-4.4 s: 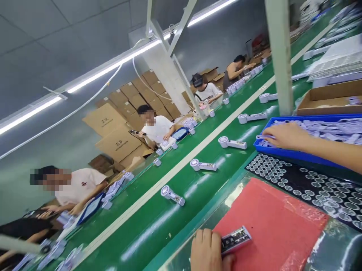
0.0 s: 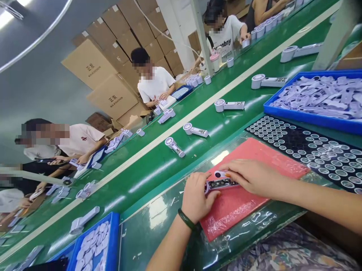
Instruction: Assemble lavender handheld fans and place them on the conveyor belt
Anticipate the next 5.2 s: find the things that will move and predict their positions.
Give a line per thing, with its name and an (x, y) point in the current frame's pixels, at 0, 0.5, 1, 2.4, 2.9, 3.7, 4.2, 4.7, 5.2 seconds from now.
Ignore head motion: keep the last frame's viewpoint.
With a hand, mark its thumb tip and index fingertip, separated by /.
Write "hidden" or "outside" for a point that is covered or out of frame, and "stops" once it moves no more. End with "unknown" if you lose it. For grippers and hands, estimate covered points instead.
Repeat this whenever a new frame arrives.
lavender handheld fan: (216, 184) (210, 183) (221, 194) hidden hidden hidden (88, 217) stops
lavender handheld fan: (175, 147) (175, 147) (175, 147) (175, 147) (175, 147) (214, 185) (207, 192) (206, 190) (216, 198)
lavender fan handle cover: (221, 175) (216, 182) (225, 192) hidden hidden hidden hidden hidden hidden
lavender fan handle cover: hidden hidden hidden hidden hidden (236, 170) (211, 189) (210, 188) (220, 197)
left hand: (216, 192)/(212, 176) (215, 186)/(217, 181) (223, 198)/(225, 193) unknown
right hand: (226, 171)/(218, 173) (218, 179)/(221, 182) (225, 194)/(218, 190) unknown

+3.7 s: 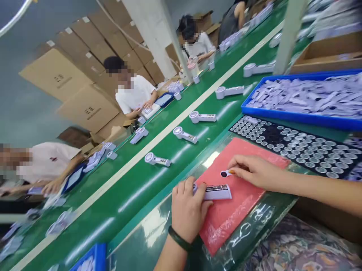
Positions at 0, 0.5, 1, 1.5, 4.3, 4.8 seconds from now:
lavender handheld fan: (209, 192) (193, 204) (182, 203) (206, 201) hidden hidden
lavender handheld fan: (157, 160) (157, 160) (157, 160) (157, 160) (201, 198) (205, 198)
lavender fan handle cover: (227, 173) (207, 197) (206, 196) (217, 204) hidden hidden
lavender fan handle cover: (252, 120) (252, 120) (252, 120) (252, 120) (207, 167) (210, 193)
left hand: (211, 201)/(208, 185) (208, 204)/(202, 195) (204, 200)/(205, 195) (214, 215)/(215, 206) (210, 203)/(202, 187) (217, 204)/(209, 189)
right hand: (229, 171)/(229, 173) (210, 192)/(213, 194) (204, 190)/(209, 196) (217, 205)/(208, 203) (208, 167)/(206, 166) (216, 193)/(216, 196)

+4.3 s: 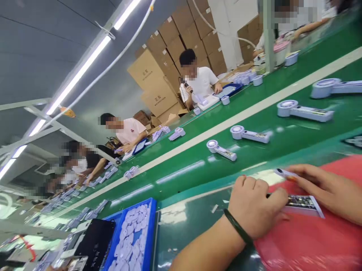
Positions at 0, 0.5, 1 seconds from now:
lavender handheld fan: (291, 203) (297, 208) (306, 219)
lavender fan handle cover: (286, 174) (298, 205) (311, 217)
left hand: (284, 216)/(276, 193) (297, 223)/(288, 201) (303, 230)/(301, 219)
right hand: (289, 175)/(283, 173) (305, 210)/(299, 214) (306, 221)/(290, 208)

